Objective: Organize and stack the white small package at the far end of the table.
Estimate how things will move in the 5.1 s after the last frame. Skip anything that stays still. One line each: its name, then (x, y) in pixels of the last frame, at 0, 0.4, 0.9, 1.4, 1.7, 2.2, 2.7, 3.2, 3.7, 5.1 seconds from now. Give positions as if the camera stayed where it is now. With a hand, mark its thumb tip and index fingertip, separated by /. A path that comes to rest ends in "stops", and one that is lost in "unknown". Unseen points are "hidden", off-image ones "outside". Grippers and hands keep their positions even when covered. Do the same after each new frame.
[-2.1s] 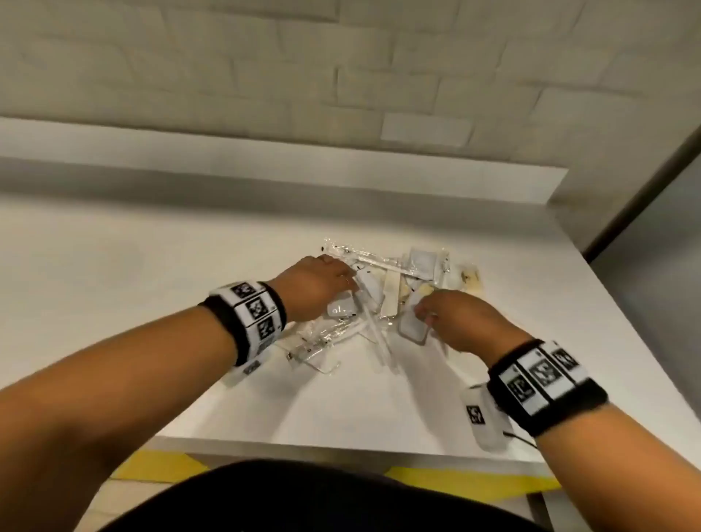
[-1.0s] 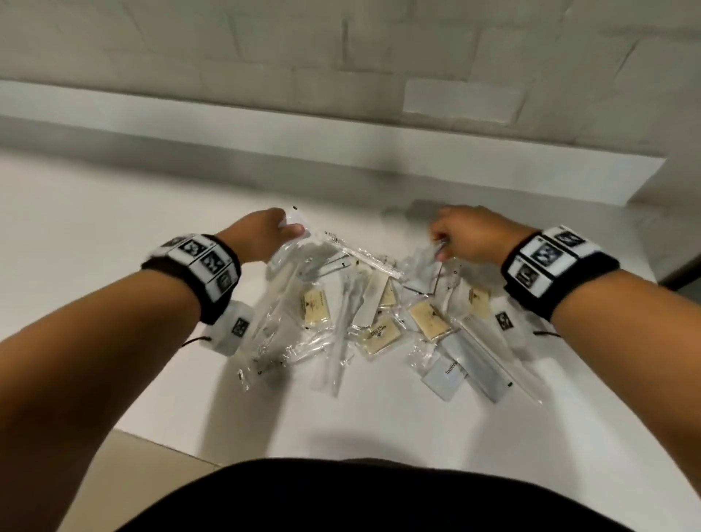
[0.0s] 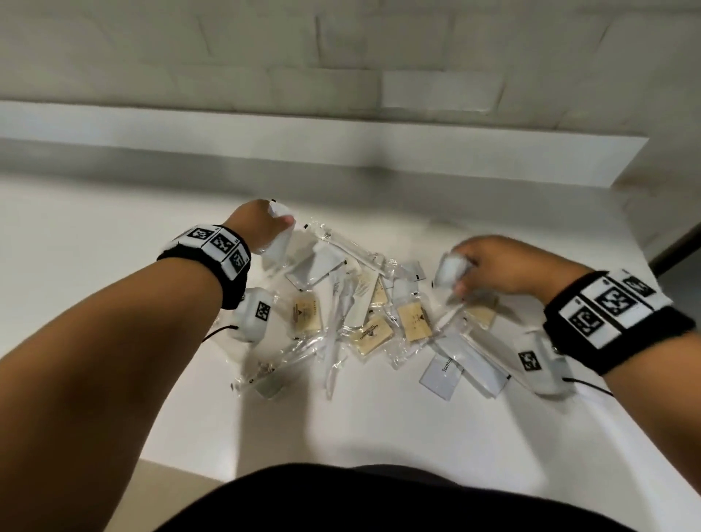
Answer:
stack of white sachets with printed border: (451, 271) (529, 257) (486, 341) (240, 265) (249, 261) (320, 282) (354, 249) (310, 243) (300, 246) (348, 228)
left hand: (292, 216)/(271, 236) (347, 267)/(325, 252) (316, 250)/(301, 237) (246, 223)/(232, 227) (244, 232)/(256, 237) (316, 236)/(329, 252) (331, 220)/(374, 225) (324, 251)/(346, 235) (288, 215)/(323, 228) (369, 224)/(387, 218)
right hand: (458, 291)/(451, 284) (520, 279)/(513, 265) (496, 365)/(456, 316) (494, 372)/(480, 366) (482, 381)/(477, 363) (459, 384)/(459, 333) (349, 245)/(369, 227) (318, 226)/(351, 234) (293, 242)/(317, 211) (404, 196)/(412, 195)

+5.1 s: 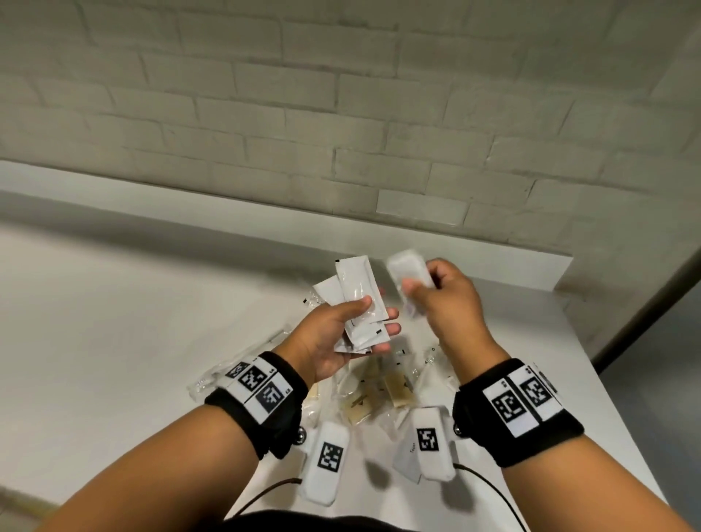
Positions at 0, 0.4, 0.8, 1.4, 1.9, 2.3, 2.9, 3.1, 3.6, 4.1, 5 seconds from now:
stack of white sachets with printed border: (357, 302) (359, 290) (363, 289) (347, 290) (360, 281) (356, 288) (350, 314) (339, 324) (358, 307) (337, 306) (345, 302)
left hand: (374, 300)/(387, 297) (376, 310)/(382, 294) (373, 293)/(385, 288) (359, 288)/(363, 286) (364, 296)/(365, 285) (350, 304)/(351, 295) (352, 331)/(352, 308) (353, 310)/(344, 301) (345, 307)/(353, 297) (340, 289)/(351, 294) (338, 287)/(354, 286)
right hand: (402, 282)/(408, 281) (415, 289)/(395, 267) (377, 295)/(378, 278) (400, 298)/(377, 286) (400, 277)/(395, 263) (386, 297)/(381, 284) (372, 330)/(377, 316) (358, 376)/(349, 347) (367, 319)/(363, 305) (389, 294)/(372, 294) (360, 291)/(363, 286)

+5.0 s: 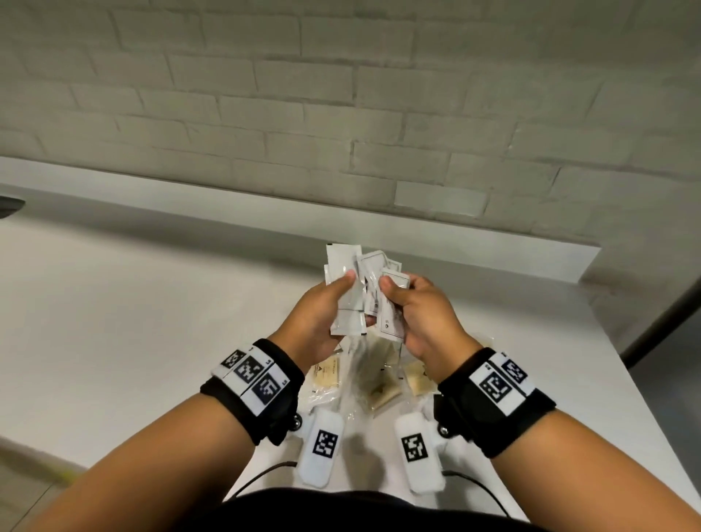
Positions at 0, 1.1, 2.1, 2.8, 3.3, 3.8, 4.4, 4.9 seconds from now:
stack of white sachets with printed border: (364, 291) (409, 301) (427, 303) (376, 294) (362, 298) (361, 309) (367, 313) (372, 316)
left hand: (357, 276)/(373, 276) (329, 286)/(329, 271) (344, 303)/(345, 289) (364, 327)/(363, 266) (371, 282)/(391, 281) (371, 262)/(399, 285) (351, 261)/(396, 291) (385, 292)/(397, 301)
right hand: (378, 280)/(382, 276) (414, 292)/(415, 286) (412, 305)/(411, 288) (368, 314)/(358, 292) (346, 298)/(373, 264) (350, 366)/(365, 236) (356, 359)/(362, 240) (361, 364)/(372, 236)

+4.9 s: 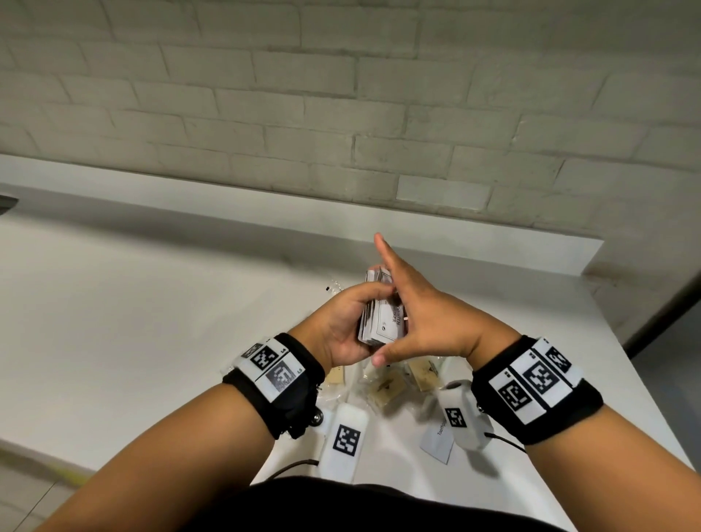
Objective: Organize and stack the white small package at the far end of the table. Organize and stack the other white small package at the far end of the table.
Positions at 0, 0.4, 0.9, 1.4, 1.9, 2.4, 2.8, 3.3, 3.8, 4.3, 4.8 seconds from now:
stack of white sachets with printed border: (381, 313) (376, 305) (354, 264) (350, 254) (354, 259) (351, 245) stops
bunch of thin plain white sachets: hidden hidden hidden hidden hidden hidden hidden (332, 335) (332, 335) (319, 321) (332, 307)
left hand: (392, 289)/(406, 297) (387, 277)/(402, 287) (356, 242)/(369, 242) (336, 248)/(334, 251) (341, 260)/(337, 245) (334, 250)/(335, 240) (337, 247)/(337, 234) (341, 281)/(337, 269) (319, 343)/(337, 324) (305, 333)/(307, 318) (329, 328)/(336, 319)
right hand: (371, 362)/(381, 231) (361, 353)/(375, 234) (359, 268)/(362, 268) (352, 254)/(355, 245) (350, 251)/(364, 244) (359, 254)/(354, 233) (363, 245)/(354, 227) (380, 282)/(386, 279) (389, 339)/(387, 344) (381, 359)/(370, 336) (377, 368)/(370, 359)

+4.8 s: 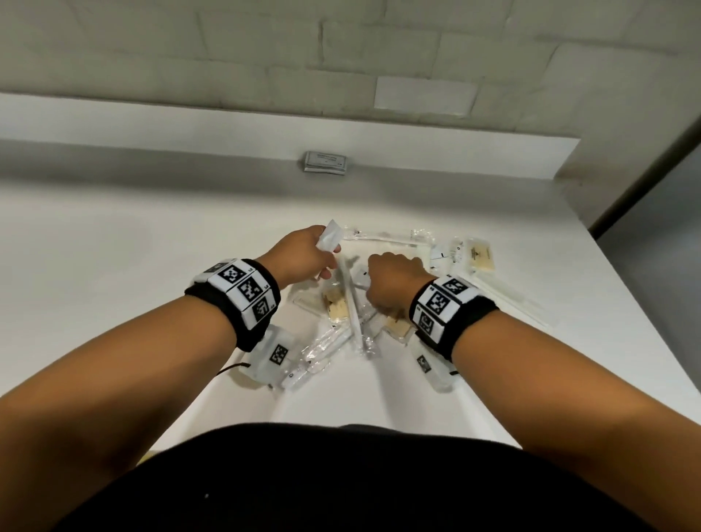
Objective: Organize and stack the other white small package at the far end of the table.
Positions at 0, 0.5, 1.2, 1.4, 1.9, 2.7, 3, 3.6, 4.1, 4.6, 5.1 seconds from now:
bunch of thin plain white sachets: (330, 236) (427, 273) (439, 275) (445, 272) (465, 328) (451, 247) (423, 248) (434, 220) (461, 208) (449, 223) (409, 237)
left hand: (332, 259)/(337, 249) (436, 281)/(426, 265) (442, 290)/(435, 274) (445, 282)/(435, 270) (454, 278)/(440, 276) (433, 290)/(416, 254) (438, 286)/(412, 262) (443, 274)/(414, 259) (458, 182)/(459, 193) (460, 217)/(468, 214) (426, 226)/(428, 215)
right hand: (387, 292)/(377, 285) (478, 262)/(483, 255) (499, 327)/(483, 329) (497, 329)/(488, 330) (497, 334)/(473, 312) (472, 250)/(472, 241) (441, 242)/(419, 239) (448, 234)/(446, 226) (462, 207)/(457, 207) (453, 228)/(483, 213) (427, 211)/(436, 233)

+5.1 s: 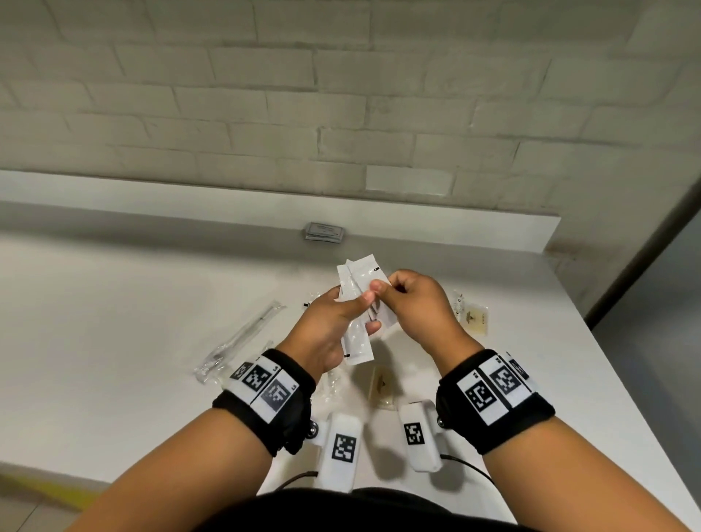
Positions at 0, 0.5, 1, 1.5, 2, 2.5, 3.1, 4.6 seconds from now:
bunch of thin plain white sachets: (360, 302) (312, 297) (318, 284) (317, 293) (309, 288) (312, 281) (311, 279) (338, 283)
left hand: (372, 292)/(375, 283) (326, 288)/(332, 277) (333, 289)/(334, 272) (325, 267)/(339, 275) (293, 251)/(313, 255) (317, 267)/(329, 271) (316, 272)/(321, 274) (326, 274)/(330, 277)
right hand: (373, 280)/(385, 300) (361, 286)/(353, 282) (332, 276)/(345, 277) (361, 268)/(358, 261) (311, 309)/(313, 306) (355, 307)/(349, 302) (331, 293)/(334, 279) (335, 280)/(331, 276)

